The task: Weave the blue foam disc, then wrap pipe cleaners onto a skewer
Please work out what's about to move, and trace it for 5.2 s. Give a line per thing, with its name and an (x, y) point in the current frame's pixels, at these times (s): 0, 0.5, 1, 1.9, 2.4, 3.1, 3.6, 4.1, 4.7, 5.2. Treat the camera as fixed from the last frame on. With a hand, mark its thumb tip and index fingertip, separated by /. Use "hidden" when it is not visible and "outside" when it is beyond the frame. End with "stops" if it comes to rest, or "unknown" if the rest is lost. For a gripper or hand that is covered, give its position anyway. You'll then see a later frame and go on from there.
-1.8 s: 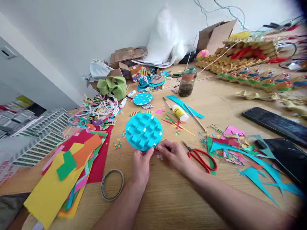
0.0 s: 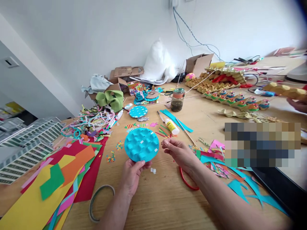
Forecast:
blue woven foam disc: (141, 145) (146, 143) (138, 144) (136, 143) (137, 143) (138, 145) (138, 145) (138, 144) (135, 144) (128, 144)
left hand: (146, 159)/(147, 157) (142, 159)/(147, 156) (146, 157)/(147, 154) (146, 158)/(146, 155) (147, 159)/(147, 155) (148, 158)/(148, 156) (148, 159)/(148, 156) (148, 159)/(148, 155) (145, 158)/(145, 154) (140, 155)/(140, 153)
right hand: (164, 141)/(163, 144) (163, 142)/(161, 147) (157, 148)/(155, 153) (150, 159)/(147, 164) (150, 159)/(149, 167) (151, 159)/(148, 164) (150, 159)/(149, 163) (149, 157)/(149, 163) (152, 155)/(152, 160) (158, 169)/(156, 174)

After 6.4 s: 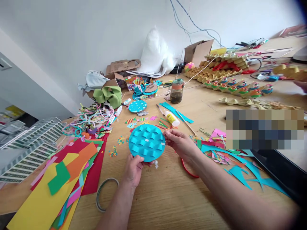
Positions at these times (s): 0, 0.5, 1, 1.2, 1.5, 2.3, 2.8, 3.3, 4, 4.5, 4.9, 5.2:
blue woven foam disc: (147, 142) (146, 143) (145, 136) (142, 138) (141, 136) (139, 137) (141, 136) stops
left hand: (145, 157)/(147, 153) (141, 157)/(142, 153) (149, 155)/(151, 148) (152, 154)/(152, 149) (149, 153)/(149, 148) (147, 150)/(145, 147) (148, 152)/(147, 148) stops
right hand: (165, 132)/(164, 135) (163, 133)/(163, 137) (163, 135)/(162, 139) (160, 139)/(159, 142) (157, 142)/(156, 146) (150, 153)/(149, 158) (151, 154)/(148, 159) (152, 154)/(149, 160) (152, 153)/(150, 159) (150, 152)/(152, 158) stops

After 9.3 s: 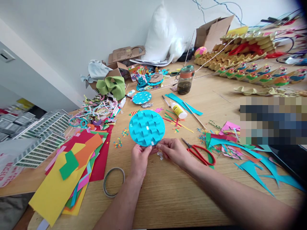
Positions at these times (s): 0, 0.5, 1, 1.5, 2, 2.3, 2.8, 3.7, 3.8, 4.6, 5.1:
blue woven foam disc: (147, 128) (147, 128) (147, 128) (147, 128) (147, 128) (145, 128) (146, 130) (150, 130) (151, 129) (132, 127) (136, 127)
left hand: (155, 144)/(152, 140) (155, 144)/(153, 140) (155, 144)/(153, 140) (155, 144)/(153, 140) (155, 144)/(153, 140) (153, 144)/(151, 140) (155, 144)/(152, 140) (157, 145)/(155, 144) (158, 146)/(155, 143) (142, 139)/(138, 134) (145, 140)/(140, 134)
right hand: (154, 146)/(157, 151) (154, 146)/(157, 151) (153, 146)/(157, 150) (154, 145)/(157, 150) (154, 144)/(156, 149) (157, 147)/(155, 151) (160, 147)/(154, 145) (158, 147)/(158, 150) (159, 147)/(159, 150) (164, 150)/(165, 154) (163, 141)/(160, 144)

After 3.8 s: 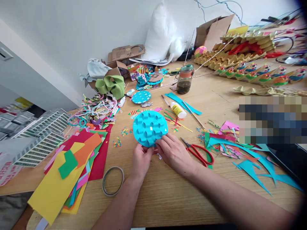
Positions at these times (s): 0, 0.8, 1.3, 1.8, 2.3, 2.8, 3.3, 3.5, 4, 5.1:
blue woven foam disc: (150, 128) (131, 126) (135, 126) (151, 131) (150, 124) (145, 124) (155, 131) (157, 133) stops
left hand: (157, 145)/(154, 143) (141, 138)/(137, 134) (144, 139)/(139, 134) (145, 144)/(146, 137) (151, 146)/(152, 135) (145, 140)/(145, 137) (149, 144)/(150, 142) (148, 144)/(151, 144) (146, 143)/(148, 143) (148, 142)/(149, 142)
right hand: (158, 146)/(158, 149) (163, 149)/(164, 153) (162, 141)/(159, 144) (169, 123)/(170, 132) (167, 129)/(165, 130) (164, 130)/(161, 134) (171, 131)/(168, 131) (169, 129)/(166, 130) (167, 131)/(163, 132) (167, 133)/(163, 134)

